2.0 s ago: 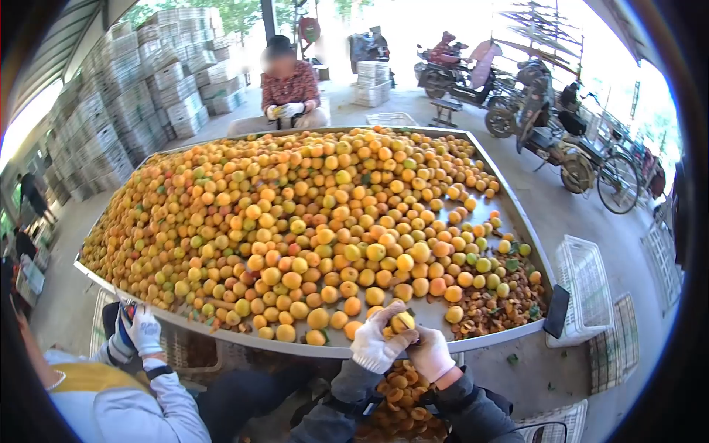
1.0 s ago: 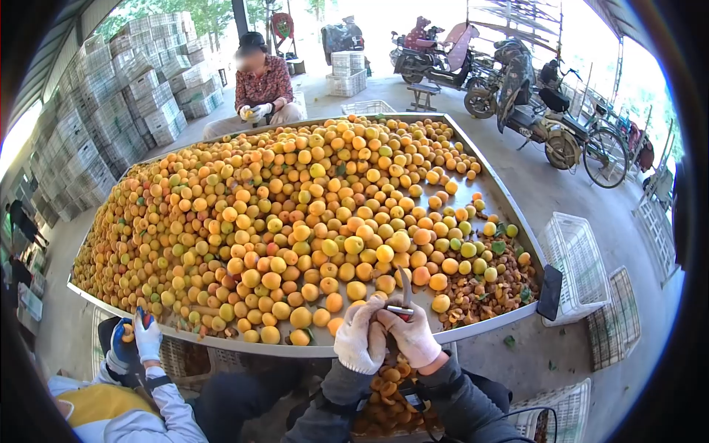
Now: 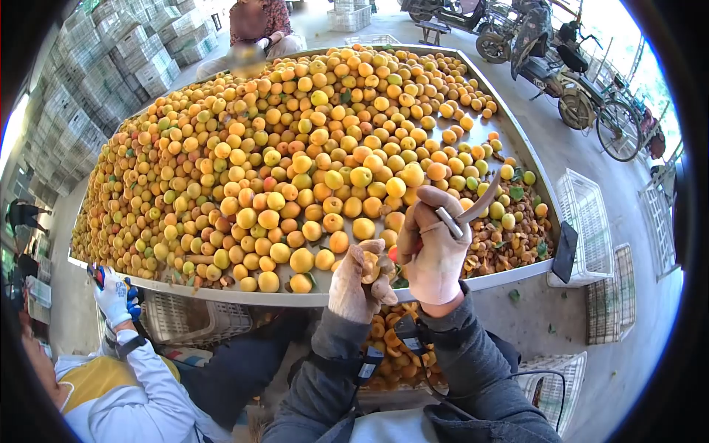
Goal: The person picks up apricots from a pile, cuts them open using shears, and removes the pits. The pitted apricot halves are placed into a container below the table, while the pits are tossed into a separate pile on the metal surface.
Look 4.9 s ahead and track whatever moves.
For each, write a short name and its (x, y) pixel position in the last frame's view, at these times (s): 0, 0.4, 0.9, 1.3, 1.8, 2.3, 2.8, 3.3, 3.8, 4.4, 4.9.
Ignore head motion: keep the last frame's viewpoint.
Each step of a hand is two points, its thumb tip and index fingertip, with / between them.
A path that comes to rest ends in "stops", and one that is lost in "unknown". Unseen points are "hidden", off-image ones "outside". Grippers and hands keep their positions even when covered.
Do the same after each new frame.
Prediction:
curved knife with red handle: (454, 220) (406, 247) (415, 199) (415, 198) (369, 260) (365, 274) (432, 240) (433, 235) (428, 245) (410, 282) (414, 263)
yellow-orange apricot: (369, 267) (368, 269) (371, 277) (378, 279) (357, 266) (355, 262) (353, 259) (369, 267) (385, 267) hidden hidden
orange apricot: hidden hidden hidden hidden hidden hidden (409, 271) (409, 271) (413, 245) (363, 254) (379, 255)
left hand: (351, 247)/(378, 248) (356, 256)/(370, 252) (352, 255)/(374, 244) (358, 256)/(381, 241) (340, 250)/(355, 236) (347, 254)/(358, 240) (329, 249)/(354, 239) (352, 254)/(369, 244) (350, 255)/(357, 241) (349, 258)/(366, 230) (364, 264)/(374, 231)
right hand: (422, 209)/(421, 192) (367, 230)/(369, 218) (396, 196)/(394, 182) (393, 198)/(392, 184) (369, 265)/(356, 250) (359, 278)/(365, 268) (411, 247)/(416, 236) (405, 241)/(411, 239) (412, 260)/(417, 241) (394, 286)/(388, 277) (392, 272)/(387, 257)

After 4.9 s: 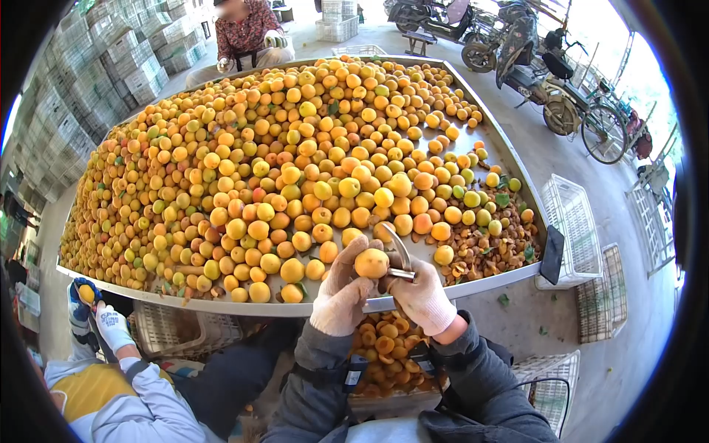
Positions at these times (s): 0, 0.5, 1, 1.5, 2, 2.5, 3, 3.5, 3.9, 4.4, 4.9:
curved knife with red handle: (404, 270) (403, 291) (396, 301) (389, 290) (392, 294) (419, 268) (407, 264) (405, 282) (459, 232) (441, 213) (376, 257)
orange apricot: (371, 264) (367, 270) (367, 273) (375, 274) (373, 272) (392, 280) (378, 280) (334, 264) (366, 271) (365, 273) (353, 256)
left hand: (357, 272)/(365, 240) (375, 287)/(363, 247) (384, 292)/(369, 253) (392, 286)/(370, 252) (388, 285)/(369, 248) (405, 292)/(388, 257) (374, 282)/(370, 253) (314, 260)/(334, 245) (345, 265)/(365, 254) (351, 266)/(366, 257) (334, 261)/(345, 246)
right hand: (384, 279)/(378, 265) (390, 292)/(383, 279) (386, 302)/(380, 293) (381, 293)/(378, 290) (379, 302)/(376, 298) (394, 279)/(393, 266) (376, 269)/(378, 265) (382, 289)/(376, 280) (429, 218)/(428, 200) (418, 204)/(415, 187) (364, 261)/(364, 248)

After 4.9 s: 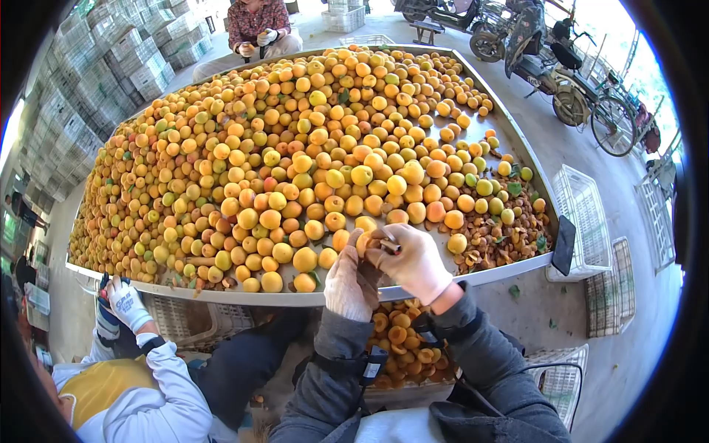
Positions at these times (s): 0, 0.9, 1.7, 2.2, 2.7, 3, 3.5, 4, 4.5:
curved knife with red handle: (390, 245) (472, 216) (437, 259) (406, 285) (406, 279) (409, 286) (418, 277) (407, 282) (415, 284)
orange apricot: (367, 244) (394, 298) hidden hidden hidden hidden hidden hidden hidden
yellow apricot: (456, 244) (457, 244) (382, 254) (381, 256) (387, 259) (390, 262) (403, 265) (394, 264) (400, 260)
left hand: (348, 249)/(358, 234) (362, 256)/(383, 247) (368, 254)/(385, 238) (370, 259)/(384, 240) (392, 266)/(383, 241) (403, 273)/(380, 240) (414, 278)/(398, 242) (406, 276)/(384, 240) (410, 271)/(390, 239)
right hand: (378, 248)/(379, 235) (454, 226)/(461, 218) (412, 271)/(413, 255) (397, 286)/(391, 276) (399, 281)/(392, 271) (387, 292)/(381, 287) (401, 282)/(400, 274) (389, 289)/(382, 282) (398, 284)/(396, 282)

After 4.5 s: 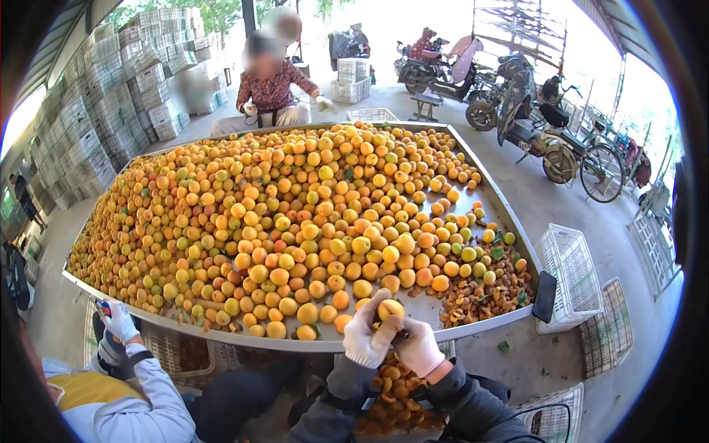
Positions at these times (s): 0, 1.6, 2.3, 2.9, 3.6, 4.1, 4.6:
curved knife with red handle: (403, 332) (393, 309) (393, 313) (431, 287) (423, 268) (415, 277) (418, 279)
yellow apricot: (390, 311) (365, 311) (374, 310) (380, 322) (379, 321) (381, 320) (374, 322)
left hand: (398, 319)/(383, 295) (350, 308)/(357, 294) (373, 309)/(379, 299) (361, 304)/(385, 307) (365, 301)/(379, 299) (366, 298)/(381, 295) (359, 306)/(379, 308)
right hand: (388, 332)/(387, 331) (370, 307)/(368, 304) (372, 312)/(372, 300) (408, 276)/(408, 261) (401, 267)/(395, 256) (394, 272)/(388, 261) (402, 271)/(401, 259)

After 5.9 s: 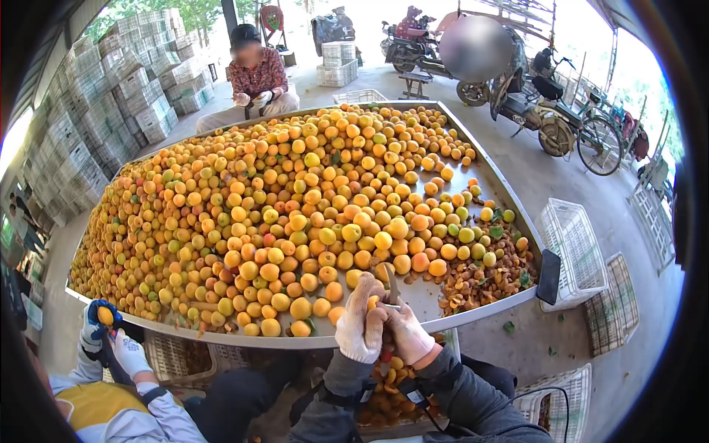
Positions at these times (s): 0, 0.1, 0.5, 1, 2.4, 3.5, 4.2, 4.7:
curved knife with red handle: (392, 306) (387, 308) (378, 304) (423, 288) (401, 328) (397, 312) (427, 293) (397, 294)
yellow apricot: (373, 302) (365, 302) (355, 299) (353, 306) hidden hidden hidden hidden
golden apricot: hidden hidden hidden hidden (375, 305) (380, 307) (408, 300) (353, 298)
left hand: (378, 308)/(364, 278) (366, 304)/(358, 278) (343, 296)/(350, 279) (343, 298)/(355, 288) (364, 320)/(370, 277) (392, 319)/(376, 282) (408, 313)/(395, 287) (336, 295)/(348, 284)
right hand: (375, 308)/(369, 305) (367, 309)/(365, 298) (358, 310)/(362, 291) (400, 294)/(400, 287) (390, 333)/(381, 328) (376, 330)/(370, 326) (409, 295)/(400, 289) (377, 294)/(371, 290)

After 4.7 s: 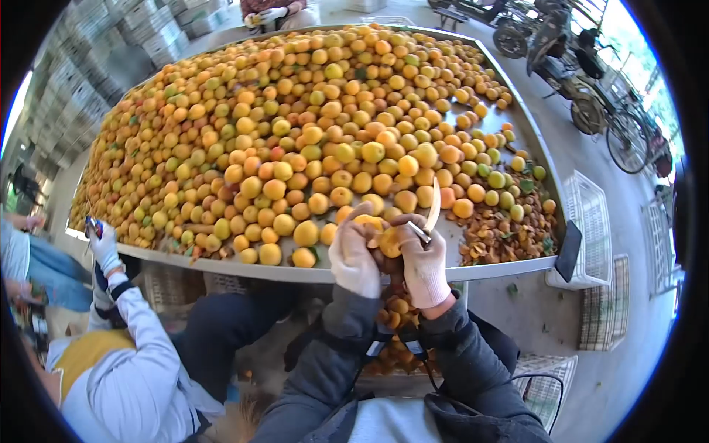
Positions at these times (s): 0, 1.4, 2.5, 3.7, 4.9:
curved knife with red handle: (424, 231) (477, 207) (444, 197) (411, 220) (416, 264)
golden apricot: (371, 229) (395, 246) (389, 254) hidden hidden
yellow apricot: hidden hidden hidden (411, 230) (392, 234)
left hand: (352, 224)/(367, 211) (378, 224)/(393, 220) (375, 227)/(402, 224) (361, 224)/(381, 220) (389, 235)/(400, 218)
right hand: (401, 228)/(394, 222) (447, 192)/(448, 169) (431, 184)/(428, 172) (414, 236)/(416, 222) (404, 267)/(395, 258)

